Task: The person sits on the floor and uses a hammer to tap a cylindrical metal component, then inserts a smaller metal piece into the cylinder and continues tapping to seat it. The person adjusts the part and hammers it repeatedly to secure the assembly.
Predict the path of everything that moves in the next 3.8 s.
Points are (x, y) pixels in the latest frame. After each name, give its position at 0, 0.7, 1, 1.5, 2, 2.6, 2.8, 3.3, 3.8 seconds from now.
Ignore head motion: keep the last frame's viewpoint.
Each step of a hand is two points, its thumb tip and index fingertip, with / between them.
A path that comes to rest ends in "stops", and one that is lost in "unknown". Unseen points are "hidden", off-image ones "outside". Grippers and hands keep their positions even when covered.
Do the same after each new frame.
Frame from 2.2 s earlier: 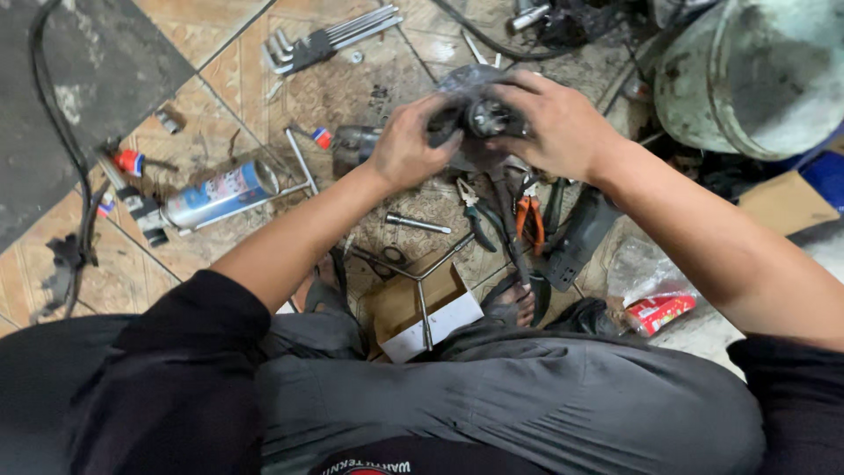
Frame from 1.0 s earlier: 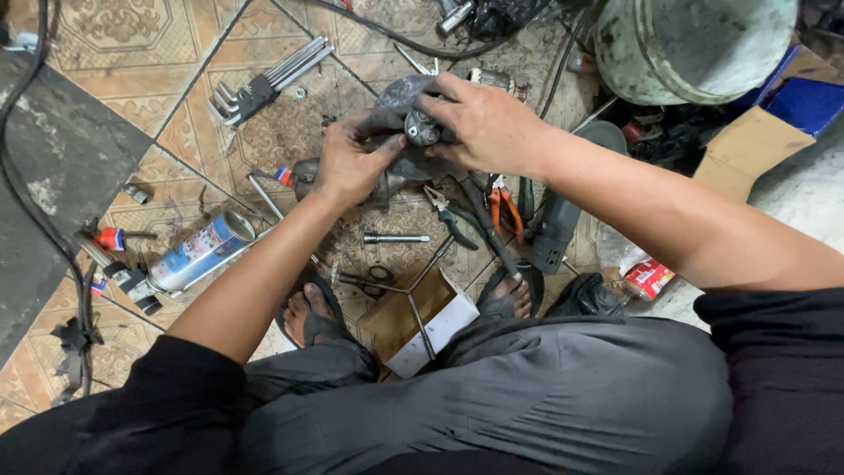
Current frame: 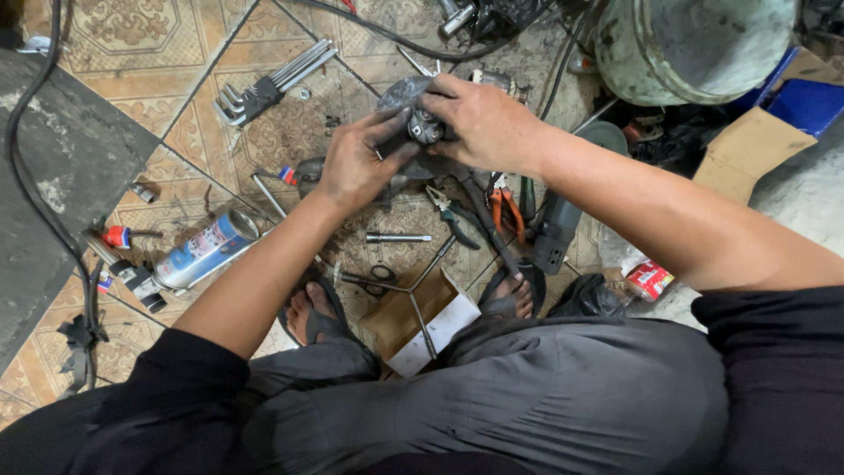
claw hammer: (485, 220) (485, 220) (485, 220) (485, 220) (485, 220) (483, 197) (500, 187) (492, 142) (484, 142)
left hand: (411, 149)/(406, 115) (409, 145)/(406, 112) (411, 146)/(406, 112) (432, 152)/(421, 95) (428, 149)/(413, 94) (418, 122)/(412, 96) stops
right hand: (434, 151)/(419, 97) (432, 155)/(425, 98) (431, 154)/(421, 101) (481, 140)/(463, 82) (494, 168)/(493, 130) (466, 201)/(482, 189) (489, 195)/(500, 171) (498, 163)/(497, 126) (487, 165)/(486, 122)

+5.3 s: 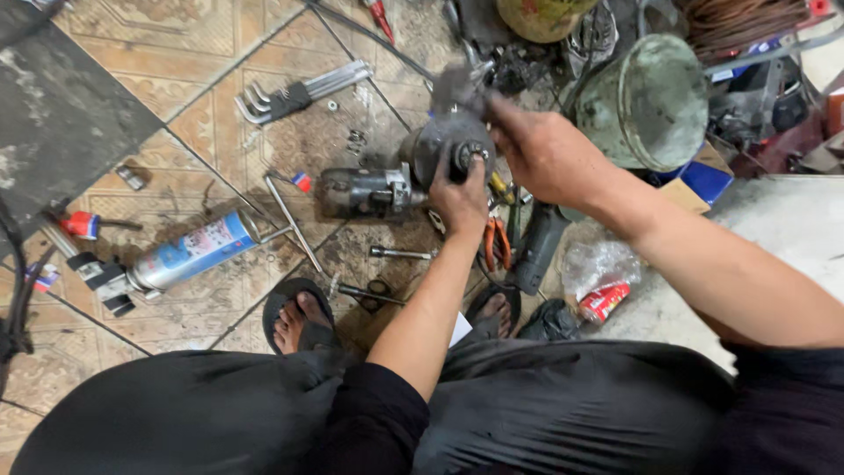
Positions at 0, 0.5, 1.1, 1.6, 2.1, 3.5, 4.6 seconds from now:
claw hammer: (487, 113) (486, 123) (497, 142) (515, 144) (504, 149) (539, 132) (517, 135)
left hand: (477, 156)/(453, 139) (477, 158)/(457, 141) (481, 161)/(465, 148) (475, 160)/(457, 144) (474, 158)/(460, 144) (501, 174)/(451, 140) (482, 177)/(461, 133)
right hand: (492, 136)/(482, 99) (489, 145)/(479, 100) (495, 165)/(485, 115) (502, 172)/(490, 121) (506, 177)/(493, 129) (522, 156)/(519, 116) (522, 154)/(513, 123)

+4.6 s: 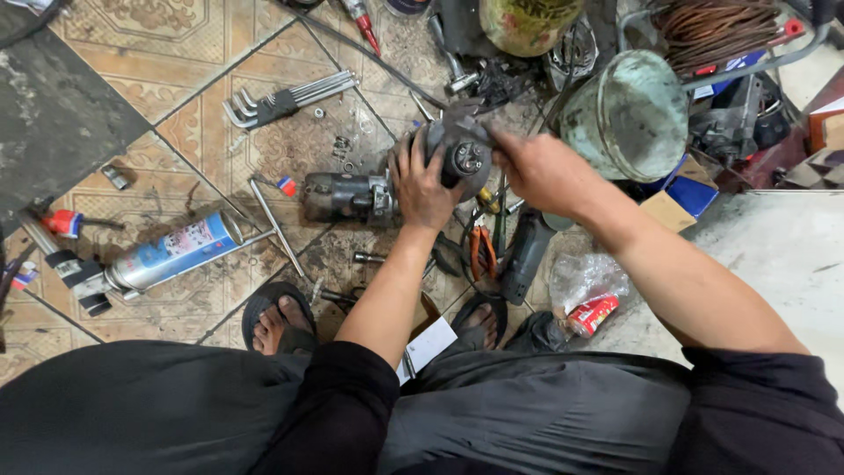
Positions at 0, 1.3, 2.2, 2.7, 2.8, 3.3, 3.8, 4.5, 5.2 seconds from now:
claw hammer: (491, 136) (496, 114) (488, 143) (484, 126) (484, 128) (487, 122) (487, 123) (487, 127) (501, 119)
left hand: (467, 185)/(445, 142) (470, 180)/(446, 140) (465, 179)/(443, 140) (478, 172)/(449, 129) (477, 168)/(446, 130) (477, 170)/(448, 133) (482, 169)/(448, 131) (474, 177)/(446, 131) (475, 183)/(448, 127)
right hand: (501, 159)/(492, 130) (498, 146)/(502, 102) (499, 171)/(490, 123) (488, 150)/(492, 122) (488, 148)/(493, 125) (486, 143)/(490, 101) (488, 142)/(491, 118) (488, 145)/(486, 107) (496, 138)/(493, 100)

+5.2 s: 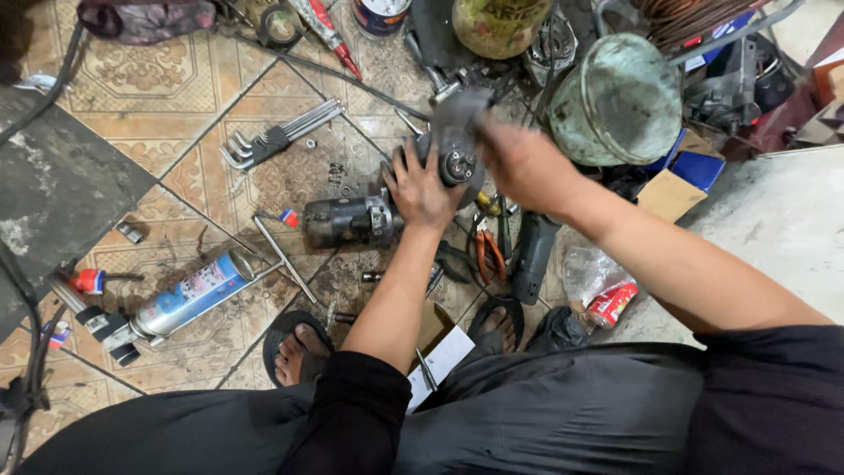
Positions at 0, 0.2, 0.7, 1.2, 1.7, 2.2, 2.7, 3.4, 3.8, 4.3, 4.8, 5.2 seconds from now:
claw hammer: (481, 127) (466, 129) (476, 147) (492, 121) (492, 128) (469, 137) (473, 133) (486, 139) (485, 150) (463, 129) (469, 143) (471, 130)
right hand: (479, 145)/(470, 109) (467, 150)/(465, 113) (484, 166)/(481, 139) (490, 143)/(490, 112) (491, 148)/(489, 129) (468, 149)/(463, 123) (475, 154)/(470, 118) (487, 157)/(483, 122) (490, 169)/(487, 144) (470, 151)/(458, 118) (476, 157)/(466, 122) (477, 154)/(467, 123)

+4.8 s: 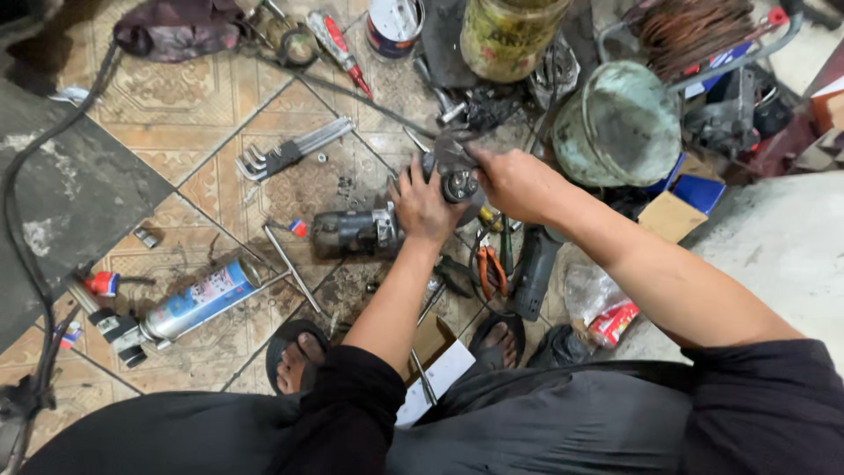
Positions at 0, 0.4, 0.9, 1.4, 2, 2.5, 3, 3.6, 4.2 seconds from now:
claw hammer: (475, 162) (477, 150) (486, 157) (485, 143) (488, 134) (490, 127) (489, 141) (489, 159) (488, 171)
left hand: (468, 203)/(438, 158) (470, 202)/(440, 152) (471, 204)/(441, 153) (469, 203)/(444, 154) (462, 205)/(459, 153) (461, 207)/(459, 154) (463, 206)/(457, 159) stops
right hand: (481, 176)/(472, 142) (482, 172)/(473, 143) (489, 173)/(486, 138) (483, 162)/(483, 128) (488, 155)/(486, 115) (488, 142)/(488, 103) (488, 164)/(486, 129) (490, 176)/(488, 145) (488, 186)/(487, 159)

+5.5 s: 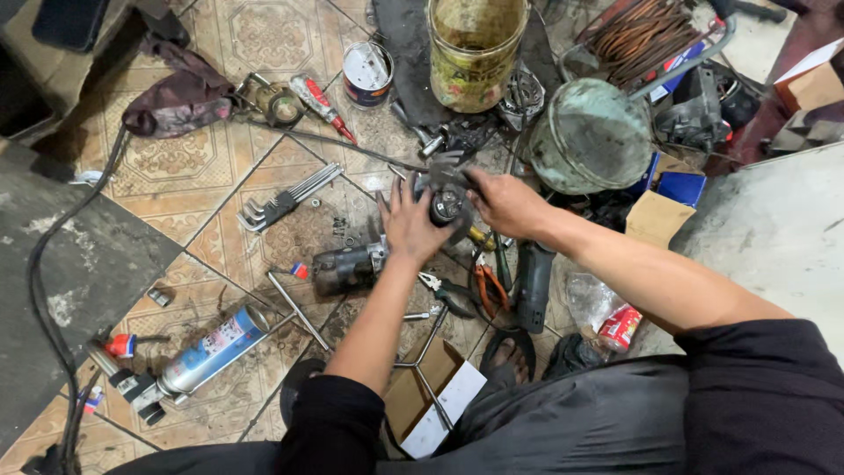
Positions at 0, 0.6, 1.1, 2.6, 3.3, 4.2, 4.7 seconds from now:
claw hammer: (471, 183) (455, 156) (455, 182) (472, 186) (462, 185) (476, 180) (444, 186)
right hand: (468, 195)/(462, 169) (456, 172)/(449, 138) (464, 197)/(451, 170) (476, 202)/(466, 168) (465, 203)/(459, 170) (478, 194)/(471, 164) (455, 208)/(439, 177)

